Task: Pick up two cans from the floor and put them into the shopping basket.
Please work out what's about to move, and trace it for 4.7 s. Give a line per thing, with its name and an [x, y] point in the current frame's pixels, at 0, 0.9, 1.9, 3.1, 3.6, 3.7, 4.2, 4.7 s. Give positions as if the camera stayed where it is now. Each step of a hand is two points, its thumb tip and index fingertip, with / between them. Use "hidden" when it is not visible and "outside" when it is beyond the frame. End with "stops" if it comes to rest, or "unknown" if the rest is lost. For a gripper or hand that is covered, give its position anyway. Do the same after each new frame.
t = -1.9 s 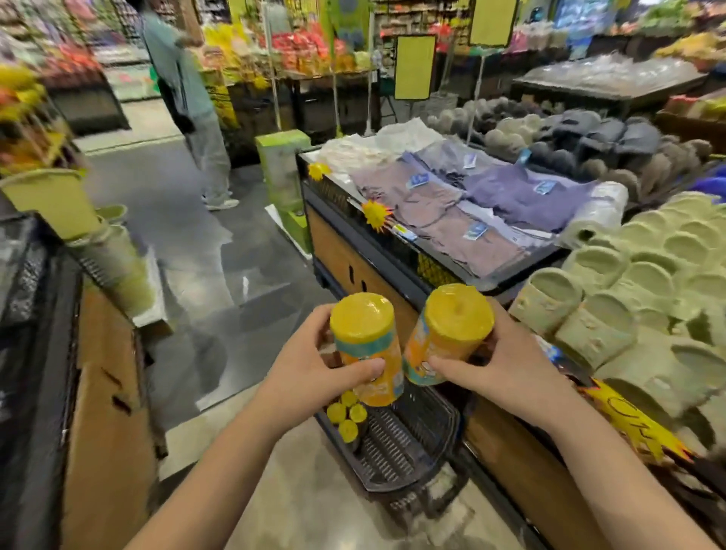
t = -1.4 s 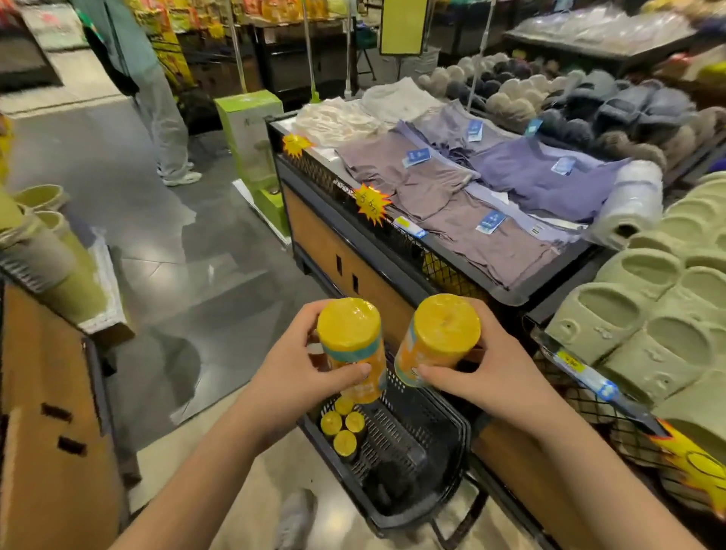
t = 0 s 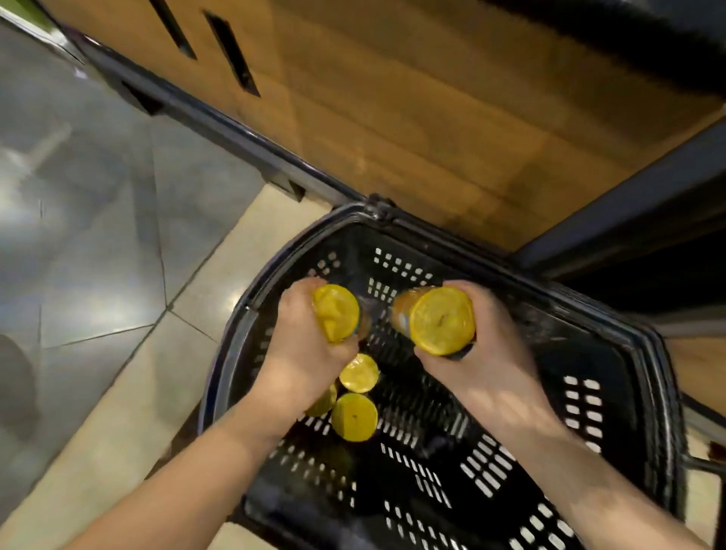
orange can with yellow top: [433, 319] [391, 315] [379, 311] hidden hidden hidden hidden hidden
left hand: [355, 341]/[326, 283] [357, 330]/[339, 290] [346, 345]/[335, 309] unknown
right hand: [418, 353]/[440, 288] [384, 338]/[401, 290] [377, 331]/[399, 315] unknown

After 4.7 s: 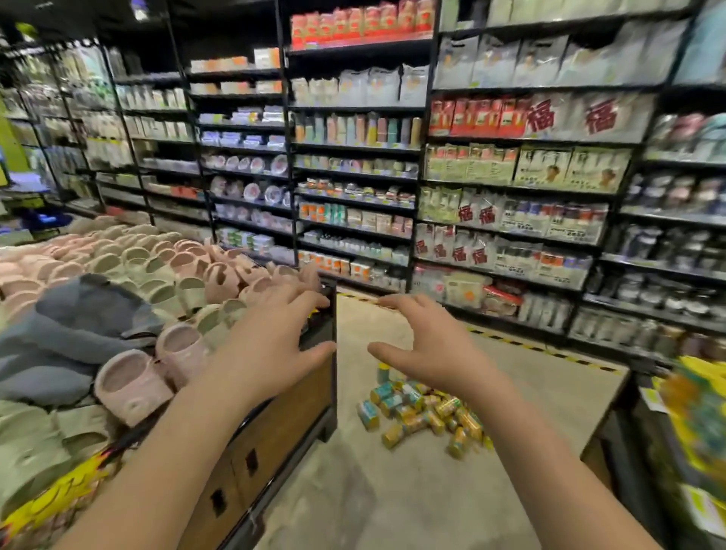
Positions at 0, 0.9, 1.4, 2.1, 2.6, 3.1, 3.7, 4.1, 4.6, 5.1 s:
teal can with yellow top: hidden hidden hidden hidden [418, 392] [418, 392] [420, 383] [420, 366] [434, 286] [438, 194]
orange can with yellow top: hidden hidden hidden [448, 408] [448, 408] [448, 408] [449, 408] [448, 380] [461, 297] [467, 204]
left hand: [338, 341]/[331, 296] [404, 293]/[406, 278] [418, 300]/[422, 290] [433, 344]/[433, 336] [419, 393]/[423, 384] [412, 407]/[424, 398] [423, 390]/[418, 378] [424, 373]/[418, 361] [436, 292]/[433, 282] [442, 200]/[437, 189]
right hand: [369, 340]/[377, 294] [436, 291]/[442, 278] [450, 303]/[453, 293] [456, 345]/[458, 337] [438, 393]/[441, 387] [438, 405]/[442, 400] [445, 395]/[460, 411] [441, 375]/[451, 376] [454, 299]/[465, 290] [458, 207]/[471, 197]

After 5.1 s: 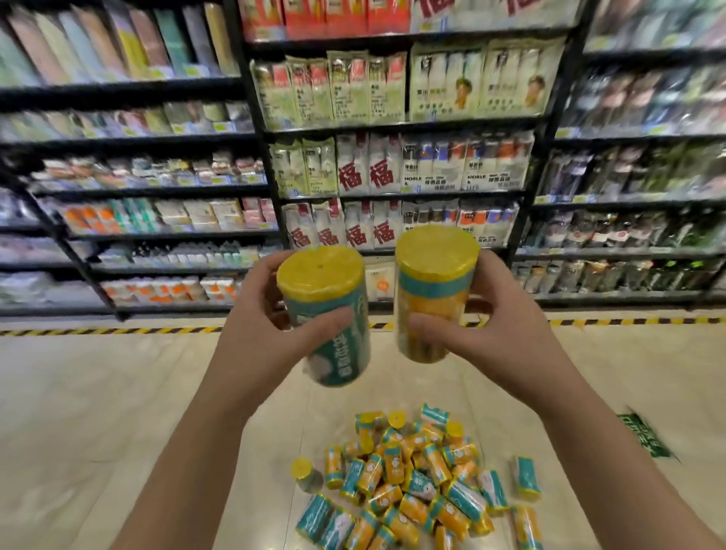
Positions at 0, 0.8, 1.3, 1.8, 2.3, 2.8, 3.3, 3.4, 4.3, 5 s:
teal can with yellow top: [327, 314] [237, 396] hidden hidden hidden hidden hidden hidden hidden hidden
orange can with yellow top: [433, 293] [374, 333] outside hidden hidden hidden hidden hidden hidden hidden
left hand: [346, 321]/[310, 257] [264, 390]/[194, 306] unknown
right hand: [413, 324]/[438, 262] [363, 381]/[372, 285] outside unknown

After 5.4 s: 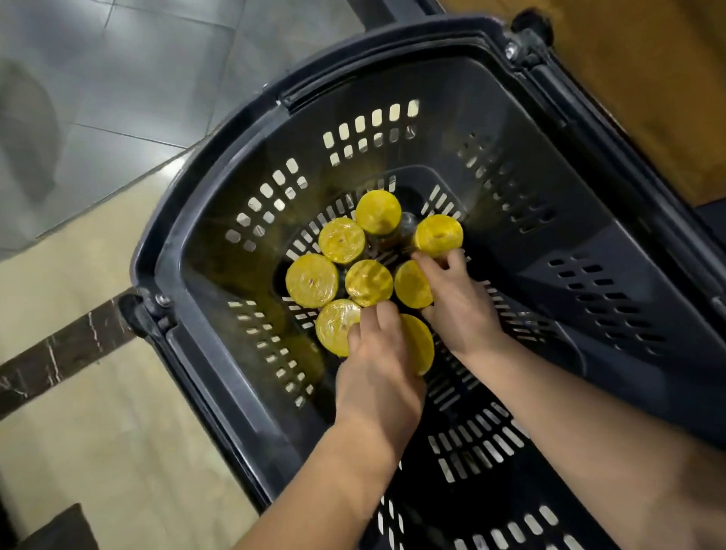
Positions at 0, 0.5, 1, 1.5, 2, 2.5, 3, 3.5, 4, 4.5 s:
teal can with yellow top: [410, 346] [414, 346] [398, 365] [384, 383] [384, 383] [384, 383] [384, 383] [384, 383] hidden hidden
left hand: [410, 371]/[398, 317] [414, 364]/[396, 311] [381, 386]/[397, 344] [405, 404]/[415, 330] unknown
right hand: [429, 305]/[416, 254] [466, 291]/[445, 231] [492, 321]/[487, 250] [630, 372]/[625, 277] unknown

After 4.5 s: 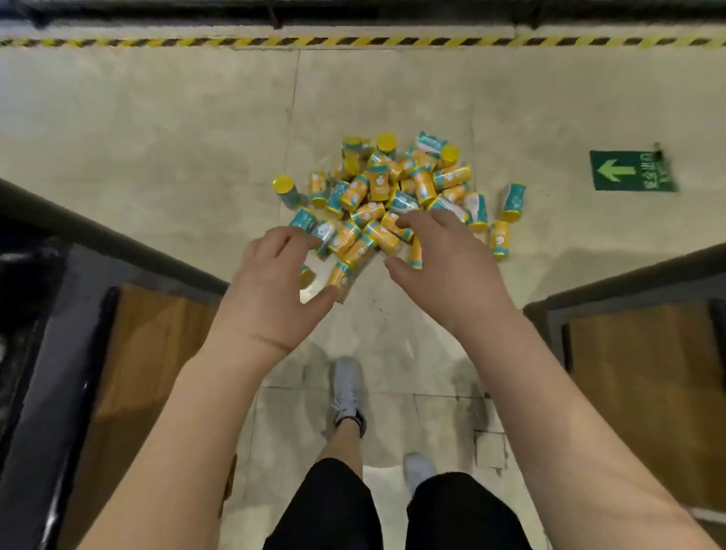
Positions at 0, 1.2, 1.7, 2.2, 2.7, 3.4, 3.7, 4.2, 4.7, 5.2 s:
orange can with yellow top: [382, 236] [382, 236] [382, 236] [382, 235] [388, 229] [440, 15] outside hidden hidden hidden
orange can with yellow top: [416, 253] [416, 253] [419, 253] [416, 258] [427, 237] outside outside hidden hidden hidden
left hand: [332, 290]/[315, 248] [396, 239]/[395, 222] [387, 248]/[389, 230] [378, 244]/[394, 232] [392, 237]/[392, 218] [457, 22]/outside outside unknown
right hand: [392, 259]/[399, 224] [425, 246]/[436, 239] [409, 252]/[426, 255] [409, 265]/[419, 258] [418, 248]/[426, 231] [531, 26]/outside outside unknown

